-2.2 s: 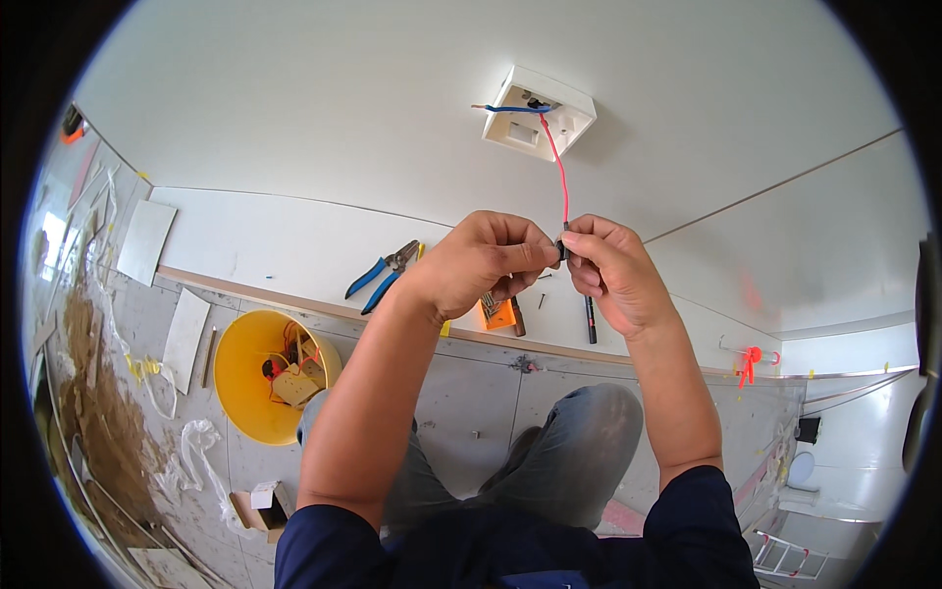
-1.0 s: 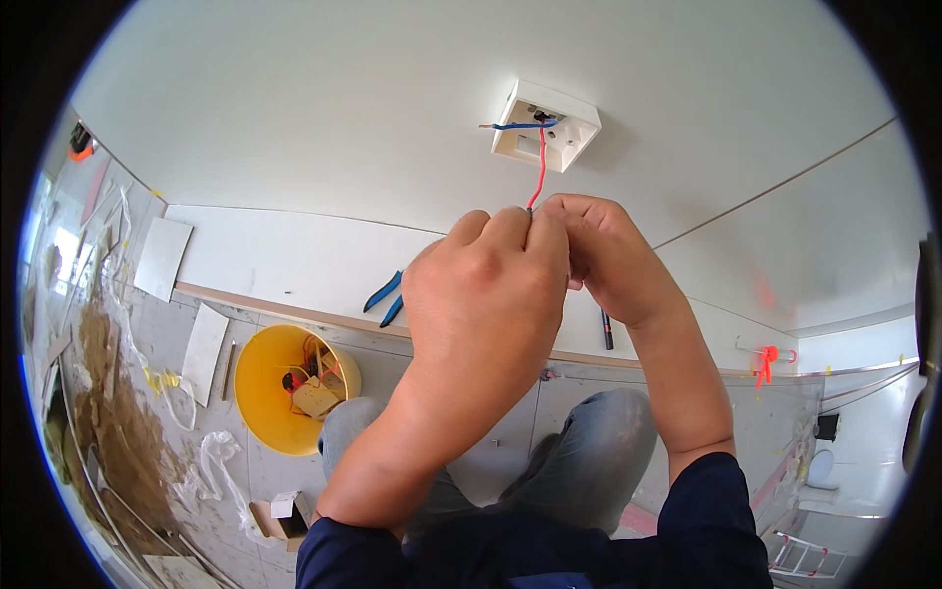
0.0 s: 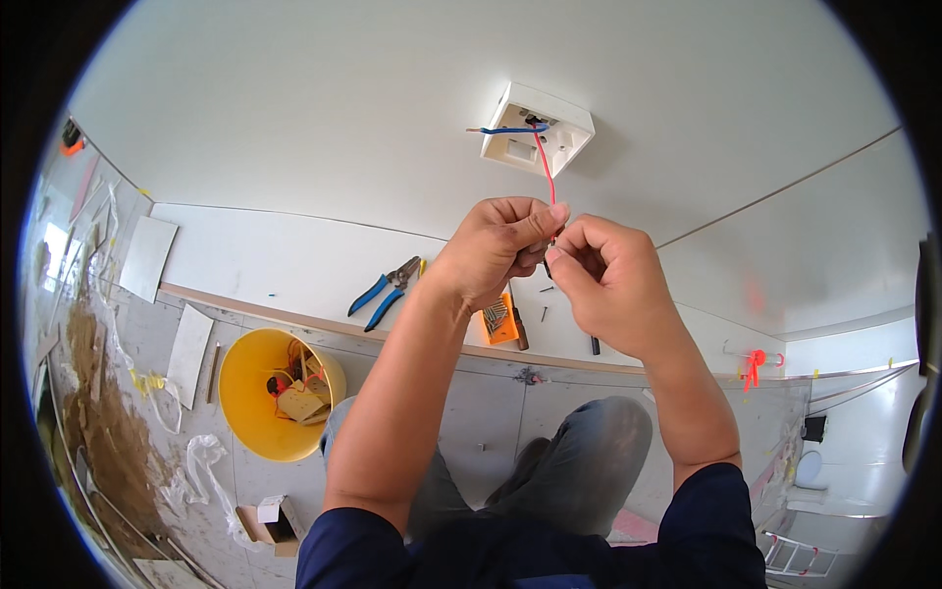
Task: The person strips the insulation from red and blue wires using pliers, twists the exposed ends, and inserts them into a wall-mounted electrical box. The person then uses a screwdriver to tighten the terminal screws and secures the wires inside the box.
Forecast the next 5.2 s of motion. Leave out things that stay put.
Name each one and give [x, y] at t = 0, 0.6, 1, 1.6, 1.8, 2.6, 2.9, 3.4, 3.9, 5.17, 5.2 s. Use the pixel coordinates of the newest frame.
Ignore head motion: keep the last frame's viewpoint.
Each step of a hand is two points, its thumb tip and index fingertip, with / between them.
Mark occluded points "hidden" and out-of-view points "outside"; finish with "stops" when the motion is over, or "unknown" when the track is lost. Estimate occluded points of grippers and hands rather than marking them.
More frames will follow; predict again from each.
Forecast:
red wire: [548, 171] [549, 176] [555, 179] [562, 182] [556, 181] [539, 175] [545, 181] [545, 188] [537, 181] [518, 173] [520, 170]
blue wire: [512, 130] [512, 130] [512, 130] [512, 130] [512, 130] [517, 137] [533, 158] [531, 174] [540, 184] [530, 189] [534, 189]
piece of black electrical tape: [551, 256] [561, 267] [563, 265] [570, 275] [564, 274] [534, 268] [543, 260] [545, 260] [548, 268] [509, 271] [511, 271]
left hand: [557, 200]/[548, 237] [557, 218]/[533, 242] [564, 221]/[540, 245] [574, 230]/[556, 249] [571, 229]/[547, 250] [512, 150]/[509, 122] [521, 171]/[529, 156] [516, 190]/[522, 174] [534, 216]/[538, 197] [391, 305]/[362, 278] [391, 303]/[360, 277]
right hand: [544, 257]/[563, 268] [580, 264]/[575, 286] [569, 259]/[572, 279] [570, 280]/[560, 309] [574, 283]/[565, 310] [531, 170]/[519, 196] [556, 141]/[527, 176] [543, 146]/[538, 174] [539, 152]/[534, 186] [522, 167]/[511, 196] [522, 167]/[511, 195]

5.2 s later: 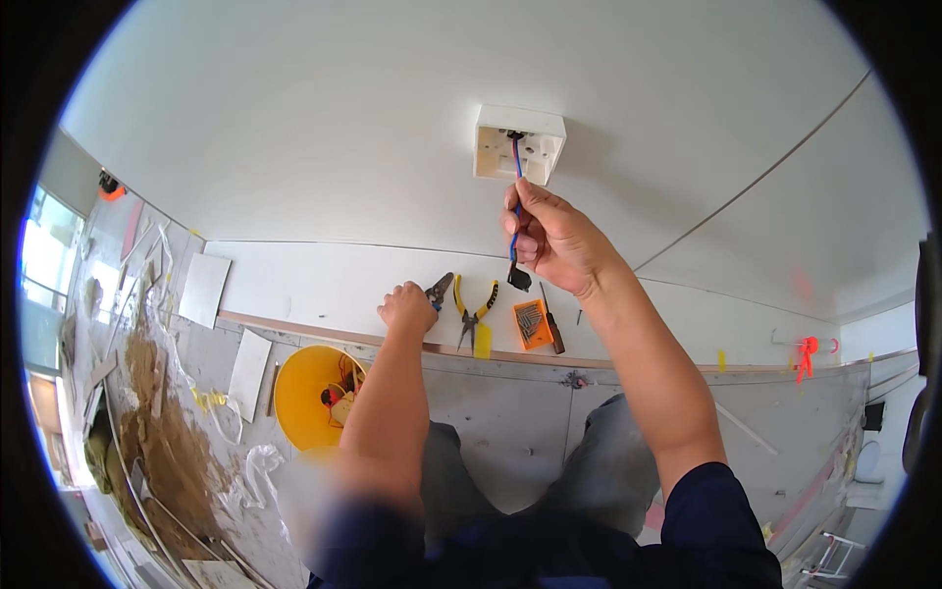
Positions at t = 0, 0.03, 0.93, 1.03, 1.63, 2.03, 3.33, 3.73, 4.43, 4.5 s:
red wire: [518, 184] [519, 181] [530, 173] [525, 172] [522, 178] [522, 196] [498, 178] stops
blue-handled wire stripping pliers: [433, 297] [433, 295] [453, 248] [451, 249] [430, 295] [437, 276] hidden hidden [427, 292] [427, 292]
piece of black electrical tape: [520, 277] [521, 277] [547, 275] [540, 274] [531, 275] [526, 272] [471, 249] [468, 255] [481, 267] [489, 272]
left hand: [436, 318]/[407, 293] [435, 315]/[406, 293] [441, 264]/[454, 252] [442, 265]/[454, 253] [438, 309]/[408, 299] [439, 275]/[420, 267] [471, 269]/[477, 267] [458, 271]/[465, 270] [494, 306]/[497, 307] [502, 322]/[503, 321]
right hand: [520, 178]/[514, 206] [521, 178]/[514, 206] [527, 179]/[516, 204] [525, 177]/[515, 203] [520, 181]/[509, 213] [516, 183]/[501, 213] [470, 209]/[474, 216] [469, 223]/[471, 231] [462, 235]/[470, 239] [466, 235]/[474, 238]

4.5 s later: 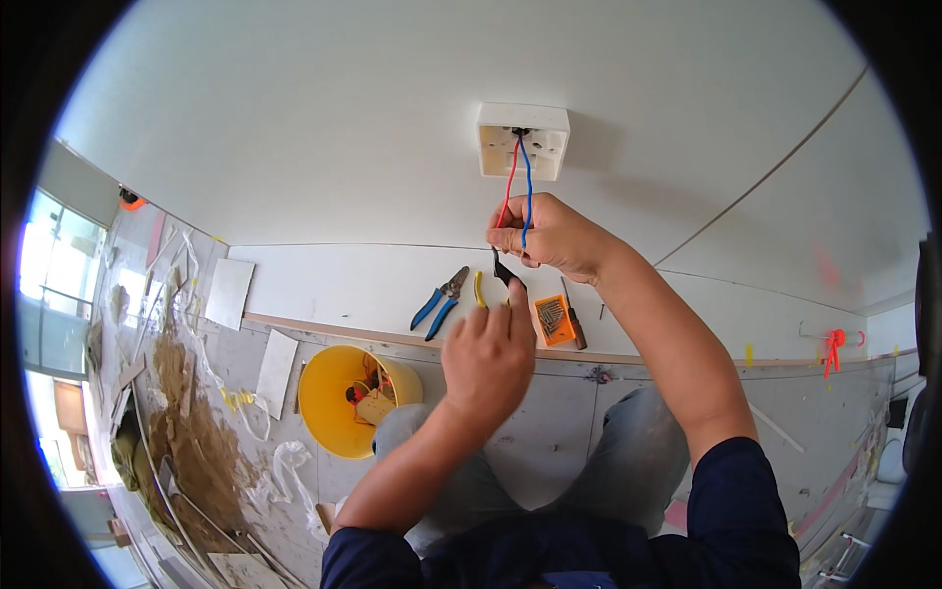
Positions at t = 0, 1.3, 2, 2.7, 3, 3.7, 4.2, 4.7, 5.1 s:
red wire: [509, 183] [533, 208] [499, 191] [471, 186] [488, 193] [496, 196] stops
blue wire: [530, 194] [560, 207] [537, 192] [466, 177] [486, 188] [473, 179] stops
blue-handled wire stripping pliers: [445, 294] [463, 328] [534, 296] [408, 242] [466, 229] [468, 211] [475, 197] stops
piece of black electrical tape: [505, 272] [557, 270] [481, 247] [450, 230] [474, 239] [490, 243] stops
left hand: [520, 323]/[520, 322] [463, 337]/[475, 329] [552, 307]/[548, 298] [422, 258]/[407, 238] [482, 249]/[458, 217] [475, 241]/[439, 196] [478, 231]/[442, 174] stops
right hand: [480, 237]/[489, 239] [548, 180]/[529, 181] [533, 177]/[508, 168] [494, 172]/[485, 169] [512, 177]/[500, 171] [501, 175]/[493, 170] [503, 178]/[497, 175] stops

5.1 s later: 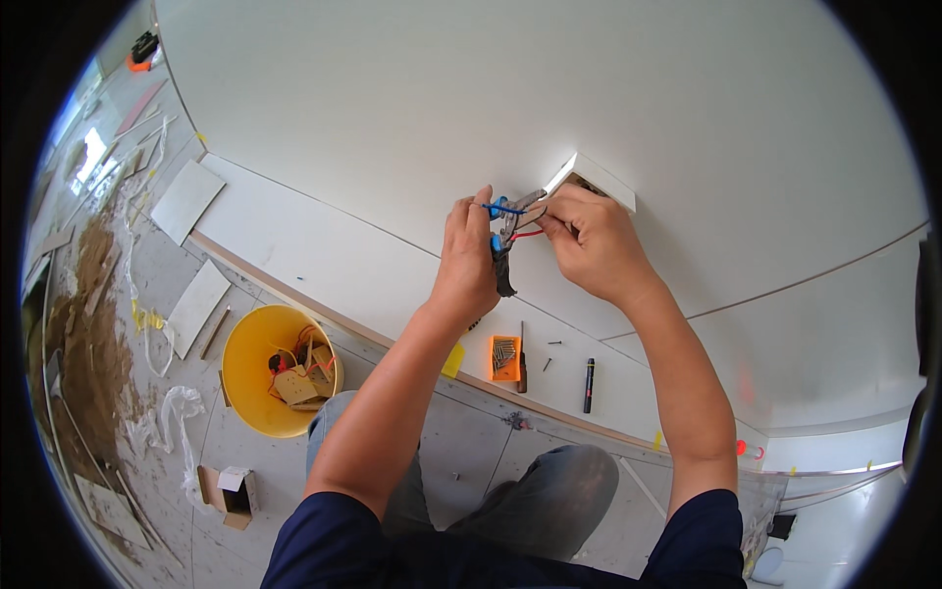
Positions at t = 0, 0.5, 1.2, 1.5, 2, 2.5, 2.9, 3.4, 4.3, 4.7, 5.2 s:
red wire: [533, 233] [531, 233] [535, 232] [527, 227] [522, 226] [535, 227] [553, 239] [536, 231] [535, 227] [528, 224] [523, 223]
blue wire: [515, 211] [514, 213] [519, 215] [530, 212] [543, 218] [557, 224] [579, 237] [573, 240] [568, 235] stops
blue-handled wire stripping pliers: [506, 221] [507, 222] [515, 223] [495, 222] [494, 274] [524, 301] [536, 299] [521, 288] [517, 275] [513, 260] [525, 246]
piece of black electrical tape: [503, 274] [502, 274] [506, 277] [491, 267] [490, 264] [501, 267] [521, 289] [495, 272] [488, 265] [478, 254] [473, 252]
left hand: [479, 250]/[485, 186] [483, 252]/[483, 186] [502, 252]/[498, 214] [508, 232]/[488, 248] [500, 291]/[501, 286] [526, 314]/[529, 310] [539, 317]/[542, 320] [519, 305]/[517, 293] [519, 291]/[515, 280] [508, 283]/[498, 240] [528, 273]/[510, 234]
right hand: [543, 218]/[536, 218] [545, 221]/[535, 219] [554, 224]/[543, 221] [544, 212]/[534, 214] [547, 223]/[536, 218] [563, 225]/[544, 210] [581, 235]/[573, 212] [567, 231]/[560, 219] [568, 232]/[552, 216] stops

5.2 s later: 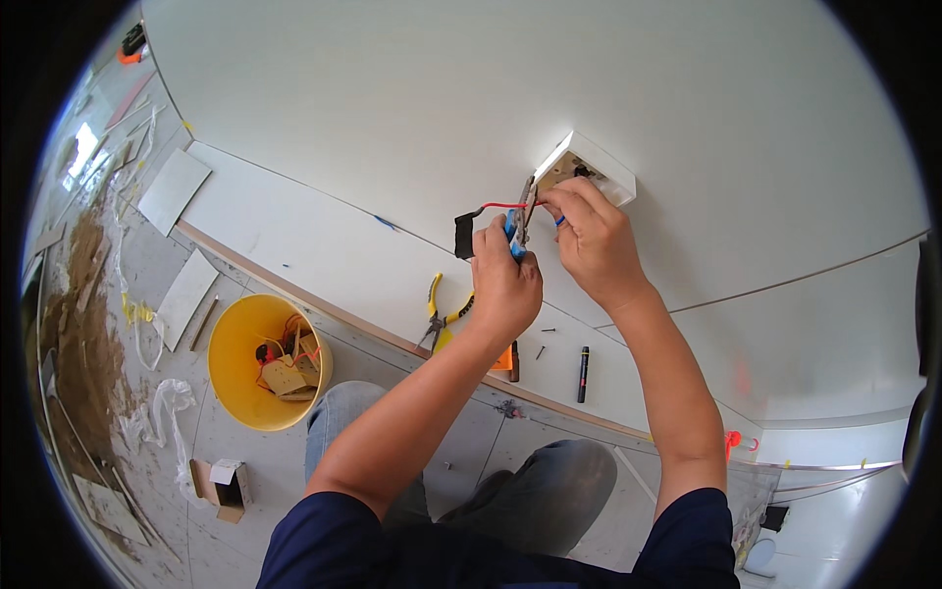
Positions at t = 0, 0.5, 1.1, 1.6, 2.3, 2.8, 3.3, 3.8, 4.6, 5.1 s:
red wire: [515, 206] [515, 201] [543, 202] [545, 209] stops
blue wire: [559, 219] [552, 215] [565, 215] [550, 211] [555, 184] [551, 179] [550, 176] stops
blue-handled wire stripping pliers: [518, 230] [519, 236] [487, 262] [466, 244] [474, 206] [508, 204] [515, 200] stops
piece of black electrical tape: [464, 236] [475, 237] [371, 382] stops
left hand: [521, 258]/[502, 218] [538, 249]/[520, 264] [510, 281]/[515, 276] [489, 263]/[493, 262] [455, 235]/[450, 191] [484, 231]/[476, 189] [497, 235]/[482, 207] [498, 234]/[484, 213] [501, 231]/[486, 224] [502, 232]/[486, 226]
right hand: [567, 215]/[546, 197] [555, 209]/[539, 196] [561, 210]/[547, 188] [568, 216]/[567, 201] [562, 189]/[564, 184] [561, 189]/[561, 182] [560, 188]/[562, 183] stops

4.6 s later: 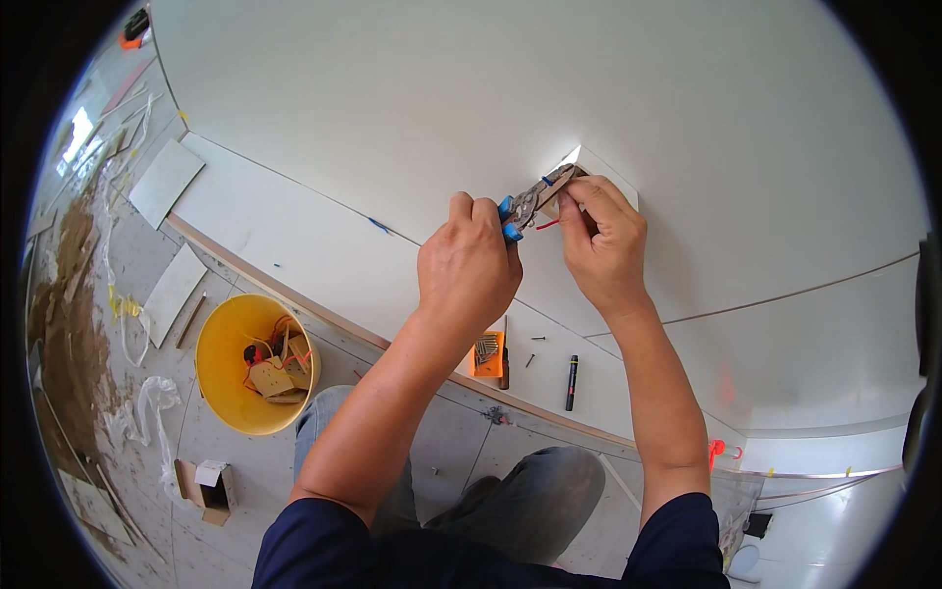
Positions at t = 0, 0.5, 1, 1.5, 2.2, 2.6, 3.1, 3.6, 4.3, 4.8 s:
blue wire: [551, 183] [549, 183] [550, 185] [551, 185] [547, 186] [553, 196] [544, 191] [551, 200] [537, 218] [536, 216]
blue-handled wire stripping pliers: [520, 211] [518, 211] [518, 213] [520, 215] [517, 221] [513, 216] [520, 234] [538, 247] [506, 253] [512, 257]
left hand: [499, 240]/[485, 232] [500, 241]/[484, 234] [499, 239]/[485, 232] [503, 241]/[489, 234] [505, 252]/[492, 248] [490, 245]/[487, 217] [520, 276]/[501, 260] [549, 293]/[536, 289] [504, 291]/[483, 272] [520, 298]/[502, 276]
right hand: [565, 194]/[562, 191] [564, 194]/[563, 191] [562, 198]/[560, 193] [562, 198]/[560, 193] [562, 197]/[559, 192] [564, 199]/[561, 197] [567, 200]/[562, 196] [561, 203]/[564, 205] [561, 218]/[556, 218] [561, 217]/[565, 219]

